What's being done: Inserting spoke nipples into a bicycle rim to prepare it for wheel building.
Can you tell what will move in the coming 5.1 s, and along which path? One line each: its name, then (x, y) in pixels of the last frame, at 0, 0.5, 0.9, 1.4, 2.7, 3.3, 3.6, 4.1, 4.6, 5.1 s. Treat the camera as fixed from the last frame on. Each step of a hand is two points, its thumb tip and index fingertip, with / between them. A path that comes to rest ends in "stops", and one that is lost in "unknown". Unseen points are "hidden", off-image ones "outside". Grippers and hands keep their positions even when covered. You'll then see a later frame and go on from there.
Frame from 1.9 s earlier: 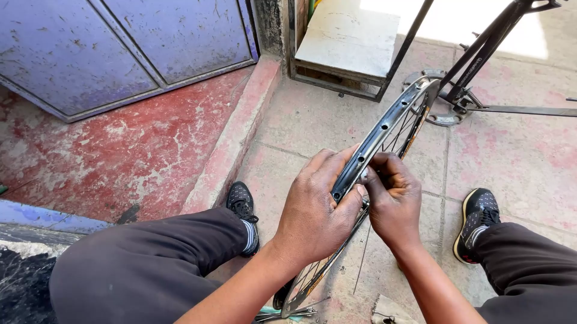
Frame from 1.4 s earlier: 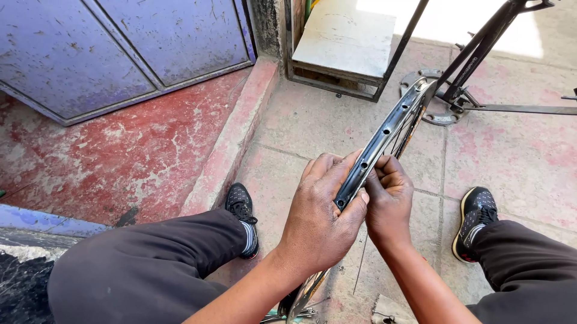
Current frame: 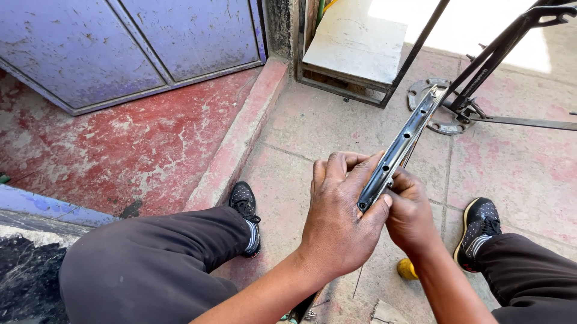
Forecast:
small silver ring spoke wrench: (390, 183) hidden hidden hidden (406, 167) (387, 179) (383, 179) (384, 184) (394, 183) hidden
left hand: (381, 199)/(382, 153) (379, 196)/(380, 152) (380, 191)/(375, 149) (380, 194)/(378, 151) (377, 206)/(382, 193) (376, 201)/(385, 154) (375, 199)/(382, 150) (379, 201)/(384, 154) (380, 205)/(387, 156) (387, 206)/(392, 156)
right hand: (385, 198)/(372, 173) (378, 192)/(385, 182) (380, 187)/(371, 161) (379, 190)/(389, 184) (401, 178)/(414, 174) (399, 182)/(385, 170) (392, 185)/(387, 177) (390, 193)/(397, 188) (377, 199)/(393, 203) (395, 195)/(381, 167)

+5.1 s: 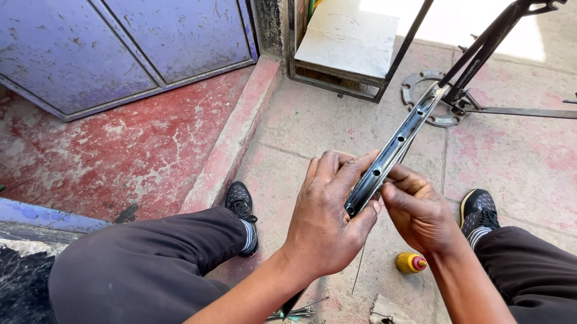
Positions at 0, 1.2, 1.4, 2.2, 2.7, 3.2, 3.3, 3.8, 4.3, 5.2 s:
black spoked bicycle wheel: (368, 185) (367, 186) (372, 189) (356, 184) (363, 186) (376, 185) (374, 185) (357, 188) stops
small silver ring spoke wrench: hidden (381, 186) (381, 183) (378, 170) (382, 182) hidden hidden hidden hidden hidden
left hand: (372, 204)/(375, 153) (372, 206)/(374, 155) (371, 210)/(381, 156) (359, 202)/(362, 153) (364, 211)/(372, 170) (365, 232)/(381, 187) (368, 230)/(379, 191) (349, 203)/(368, 152) (356, 207)/(368, 152) (366, 202)/(375, 152)
right hand: (382, 193)/(368, 165) (389, 195)/(369, 168) (379, 191)/(391, 181) (379, 184)/(394, 169) (390, 188)/(378, 182) (401, 166)/(416, 163) (395, 166)/(404, 162) (373, 181)/(361, 173) (383, 175)/(360, 180) (375, 191)/(382, 183)

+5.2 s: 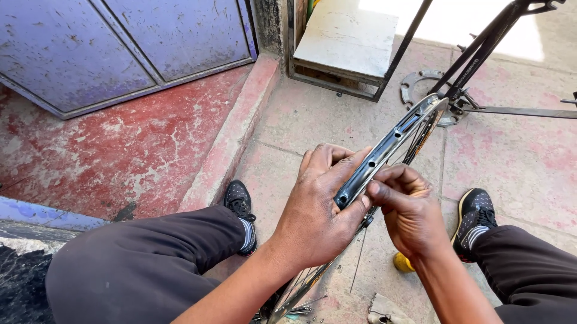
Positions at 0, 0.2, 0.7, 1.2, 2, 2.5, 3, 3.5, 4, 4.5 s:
small silver ring spoke wrench: hidden (384, 181) (383, 181) (382, 180) (375, 178) (367, 181) (358, 183) (355, 180) (359, 176) hidden
left hand: (364, 199)/(373, 149) (365, 206)/(378, 152) (364, 208)/(377, 154) (364, 205)/(370, 150) (364, 199)/(367, 146) (356, 194)/(352, 161) (349, 199)/(351, 155) (345, 198)/(353, 151) stops
right hand: (374, 188)/(381, 181) (370, 187)/(386, 167) (371, 189)/(380, 167) (368, 185)/(387, 171) (367, 192)/(370, 180) (361, 196)/(360, 193) (354, 189)/(360, 194) (356, 191)/(346, 167) (362, 179)/(338, 178) (350, 190)/(350, 165)

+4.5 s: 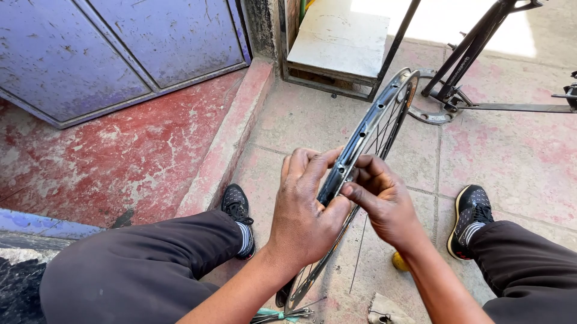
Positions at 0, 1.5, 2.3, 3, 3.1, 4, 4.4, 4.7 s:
small silver ring spoke wrench: hidden (358, 174) (375, 166) (389, 159) (388, 158) hidden hidden hidden
left hand: (338, 196)/(342, 151) (343, 197)/(347, 152) (347, 201)/(353, 159) (346, 209)/(363, 170) (346, 210)/(364, 170) (347, 193)/(350, 151) (346, 195)/(351, 152) (344, 192)/(348, 147)
right hand: (343, 190)/(343, 166) (349, 194)/(361, 164) (361, 187)/(367, 170) (389, 168)/(398, 144) (384, 171)/(396, 144) (351, 185)/(352, 173) (361, 182)/(352, 166) (358, 186)/(359, 179)

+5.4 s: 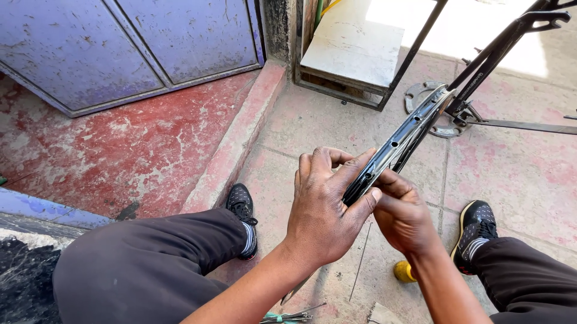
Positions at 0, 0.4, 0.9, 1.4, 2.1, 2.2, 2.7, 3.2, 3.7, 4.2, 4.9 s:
small silver ring spoke wrench: hidden hidden hidden hidden hidden hidden hidden (407, 167) (370, 188) stops
left hand: (372, 191)/(371, 153) (377, 198)/(374, 157) (379, 195)/(375, 154) (375, 199)/(374, 159) (383, 199)/(377, 159) (376, 194)/(371, 153) (377, 197)/(372, 155) (366, 206)/(362, 167) (358, 200)/(353, 181) (362, 202)/(359, 179) (378, 198)/(365, 169)
right hand: (372, 201)/(362, 173) (366, 197)/(370, 189) (372, 200)/(361, 172) (366, 203)/(376, 192) (361, 195)/(374, 162) (373, 207)/(353, 170) (367, 197)/(364, 181) (403, 175)/(405, 173) (366, 200)/(370, 187) (373, 192)/(355, 183) (363, 205)/(361, 169)

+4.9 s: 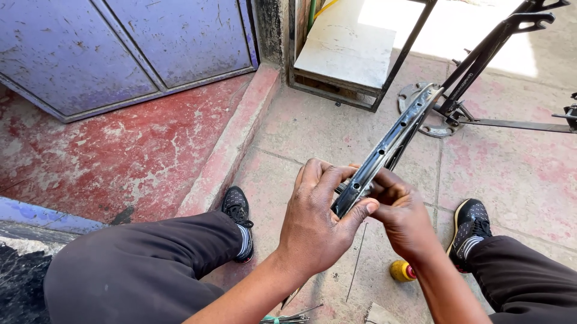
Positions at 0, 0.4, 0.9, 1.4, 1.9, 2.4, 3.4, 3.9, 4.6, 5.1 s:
small silver ring spoke wrench: (368, 189) (369, 192) (371, 197) (376, 189) (381, 181) (385, 175) (361, 184) (359, 184) (361, 189) (370, 195)
left hand: (371, 200)/(358, 172) (377, 199)/(357, 176) (375, 203)/(360, 176) (367, 199)/(353, 174) (376, 202)/(363, 176) (368, 205)/(366, 181) (356, 201)/(356, 165) (357, 197)/(352, 161) (360, 202)/(352, 163) (366, 209)/(362, 167)
right hand: (357, 207)/(355, 171) (376, 206)/(365, 183) (365, 211)/(362, 177) (364, 209)/(366, 204) (374, 212)/(356, 179) (385, 187)/(389, 184) (357, 191)/(356, 177) (364, 191)/(351, 179) (366, 192)/(359, 175) (368, 212)/(346, 185)

